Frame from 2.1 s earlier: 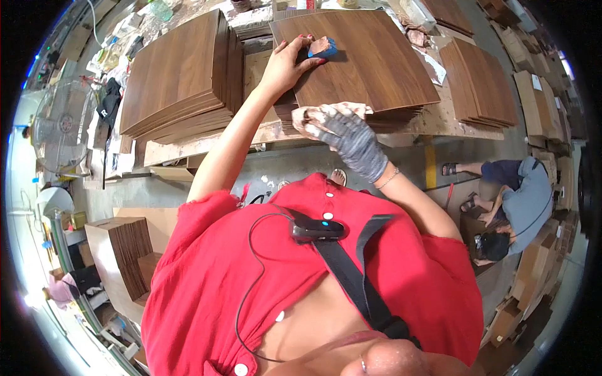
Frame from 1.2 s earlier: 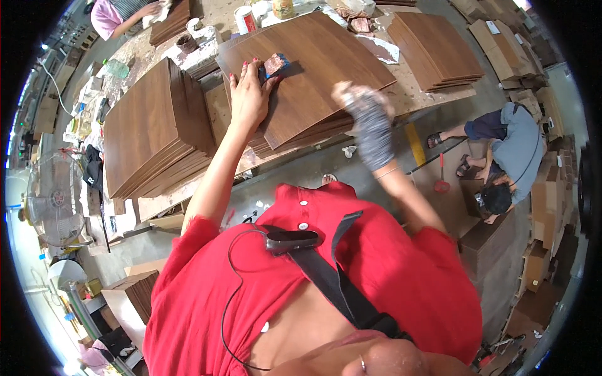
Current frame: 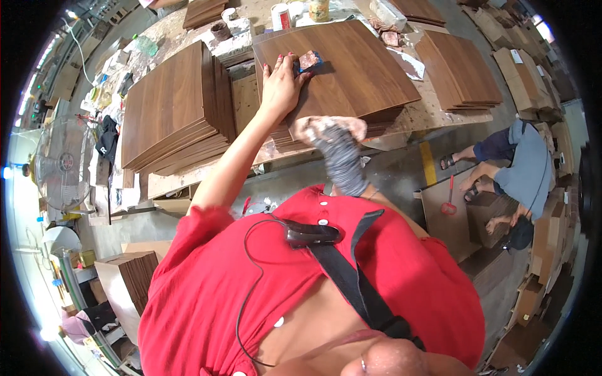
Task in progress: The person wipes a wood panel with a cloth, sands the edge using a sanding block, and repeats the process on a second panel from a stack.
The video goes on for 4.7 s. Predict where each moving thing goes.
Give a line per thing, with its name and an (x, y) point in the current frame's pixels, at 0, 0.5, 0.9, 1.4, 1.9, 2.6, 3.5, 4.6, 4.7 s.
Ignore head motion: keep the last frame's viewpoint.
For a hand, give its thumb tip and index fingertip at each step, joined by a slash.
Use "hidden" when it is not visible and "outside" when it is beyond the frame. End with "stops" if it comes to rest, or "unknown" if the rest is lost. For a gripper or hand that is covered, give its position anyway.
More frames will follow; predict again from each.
brown wood panel: (337, 70) (341, 75) (334, 73) (332, 73) (333, 74) (331, 69) (331, 70) (326, 53) (331, 55)
stained cloth rag: (322, 128) (333, 137) (329, 81) (334, 89) (332, 53) (328, 25) (300, 88) (306, 110) (324, 102)
blue sanding block: (309, 62) (280, 47) (269, 62) (271, 59) (314, 87) (303, 102) (234, 111) (276, 47) (279, 48)
left hand: (309, 73)/(293, 58) (284, 57)/(274, 49) (273, 74)/(267, 68) (277, 70)/(264, 64) (316, 102)/(298, 84) (313, 117)/(291, 104) (244, 121)/(231, 113) (281, 52)/(270, 42) (282, 56)/(273, 44)
right hand: (320, 142)/(308, 125) (349, 150)/(336, 139) (330, 98)/(314, 76) (334, 112)/(324, 94) (329, 68)/(313, 54) (324, 29)/(310, 21) (312, 102)/(291, 94) (282, 125)/(283, 116) (309, 114)/(309, 107)

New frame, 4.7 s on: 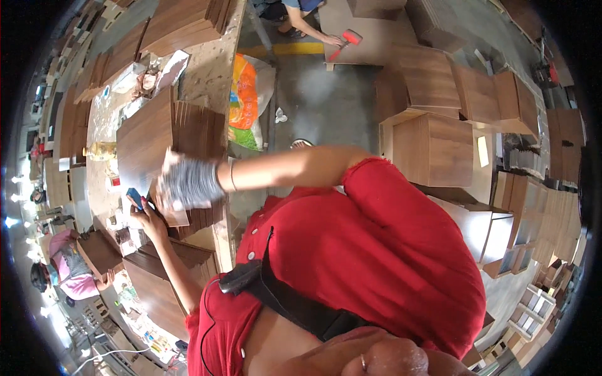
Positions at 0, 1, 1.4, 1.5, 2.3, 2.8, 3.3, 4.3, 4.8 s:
brown wood panel: (149, 152) (156, 167) (159, 161) (162, 163) (165, 162) (165, 164) (166, 158) (142, 159) (151, 158)
stained cloth rag: (167, 186) (163, 114) (157, 105) (158, 111) (144, 117) (144, 106) (209, 77) (155, 88) (155, 88)
blue sanding block: (136, 198) (144, 193) (143, 196) (142, 193) (150, 196) (142, 195) (141, 189) (154, 117) (139, 90)
left hand: (142, 199)/(134, 202) (152, 197)/(141, 203) (149, 198)/(138, 202) (150, 195)/(140, 203) (161, 198)/(150, 208) (152, 196)/(138, 204) (149, 190)/(137, 198) (165, 121)/(150, 131) (159, 152)/(139, 162)
right hand: (174, 203)/(171, 200) (179, 117)/(168, 120) (180, 96)/(171, 104) (179, 106)/(167, 116) (169, 115)/(153, 126) (154, 118)/(146, 128) (205, 77)/(198, 81) (158, 114)/(158, 117) (143, 90)/(135, 89)

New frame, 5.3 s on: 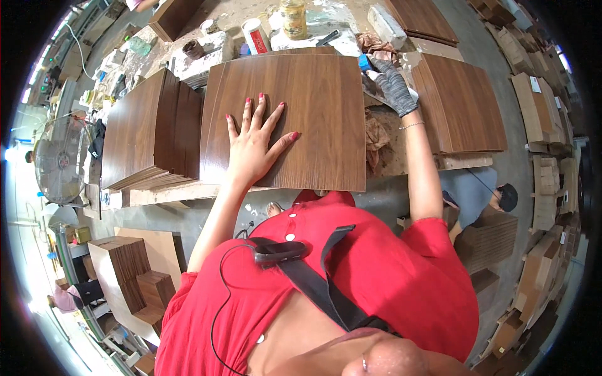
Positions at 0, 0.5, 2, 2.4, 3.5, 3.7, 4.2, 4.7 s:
stained cloth rag: (378, 141) (378, 141) (378, 141) (378, 141) (378, 141) (378, 137) (394, 89) (310, 187)
blue sanding block: (365, 63) (368, 90) (378, 180) (370, 154) (386, 91) (392, 95) stops
right hand: (368, 72)/(366, 57) (373, 101)/(371, 82) (382, 188)/(387, 164) (378, 163)/(377, 139) (387, 95)/(392, 84) (367, 122)/(369, 111) (355, 70)/(356, 52) (366, 139)/(365, 128)

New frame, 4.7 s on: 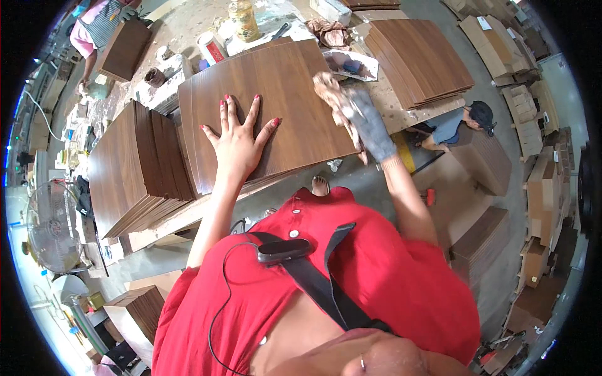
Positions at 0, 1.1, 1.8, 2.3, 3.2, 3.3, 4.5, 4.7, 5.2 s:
brown wood panel: (263, 113) (267, 110) (264, 114) (255, 116) (241, 117) (241, 117) (253, 110) stops
stained cloth rag: (334, 99) (320, 35) (353, 110) (309, 135) (256, 52) (242, 61) (187, 184) (221, 143) (237, 171)
left hand: (275, 125)/(256, 99) (272, 129)/(259, 102) (272, 121)/(257, 97) (229, 166)/(220, 139) (235, 190)/(228, 153) (235, 190)/(228, 153) (240, 187)/(183, 154) (232, 190)/(182, 154) (225, 194)/(182, 150)
right hand: (344, 107)/(340, 98) (318, 48)/(312, 41) (370, 97)/(369, 96) (344, 111)/(342, 93) (268, 57)/(271, 51) (255, 61)/(257, 55) (223, 178)/(199, 161) (246, 141)/(236, 121) (264, 175)/(247, 153)

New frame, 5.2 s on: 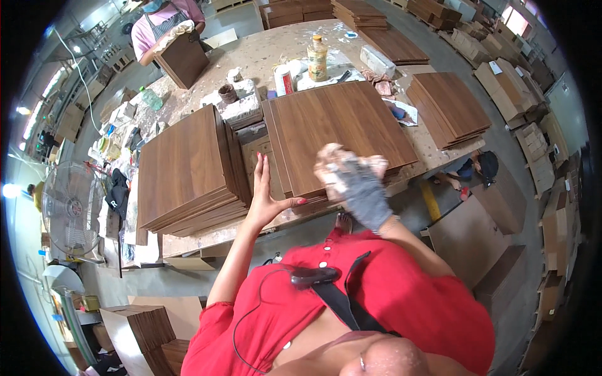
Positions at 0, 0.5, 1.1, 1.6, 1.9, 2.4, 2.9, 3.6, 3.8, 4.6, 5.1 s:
stained cloth rag: (340, 167) (339, 151) (281, 129) (315, 103) (361, 85) (332, 96) (368, 124) (402, 157) (402, 157) hidden hidden
blue sanding block: (398, 113) (398, 113) (398, 113) (398, 113) (398, 113) (398, 113) (397, 114) (396, 115) (392, 116) (282, 87) (272, 97)
left hand: (300, 203)/(265, 156) (313, 170)/(300, 145) (316, 175)/(311, 155) (319, 178)/(314, 156) (324, 181)/(313, 155) (332, 173)/(316, 142) unknown
right hand: (339, 189)/(331, 165) (338, 167)/(330, 145) (279, 143)/(267, 134) (305, 116)/(294, 103) (348, 98)/(345, 82) (324, 111)/(315, 96) (383, 103)/(380, 94) (395, 119)/(402, 107) (392, 119)/(396, 111) (287, 85)/(284, 81) (272, 99)/(276, 93)

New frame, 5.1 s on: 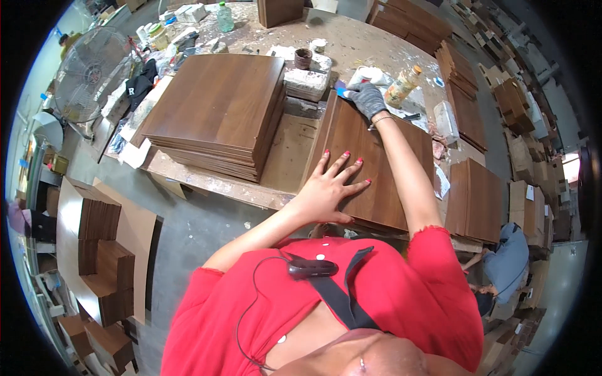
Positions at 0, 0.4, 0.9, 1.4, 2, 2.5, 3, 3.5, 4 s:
blue sanding block: (342, 91) (345, 92) (360, 98) (371, 100) (374, 104) (398, 113) (429, 130) (411, 108) (336, 93)
right hand: (342, 94)/(348, 90) (346, 94)/(349, 94) (355, 99)/(358, 98) (369, 100)/(373, 100) (370, 103)/(374, 103) (393, 112)/(397, 113) (428, 129)/(429, 127) (410, 111)/(409, 101) (337, 94)/(339, 85)

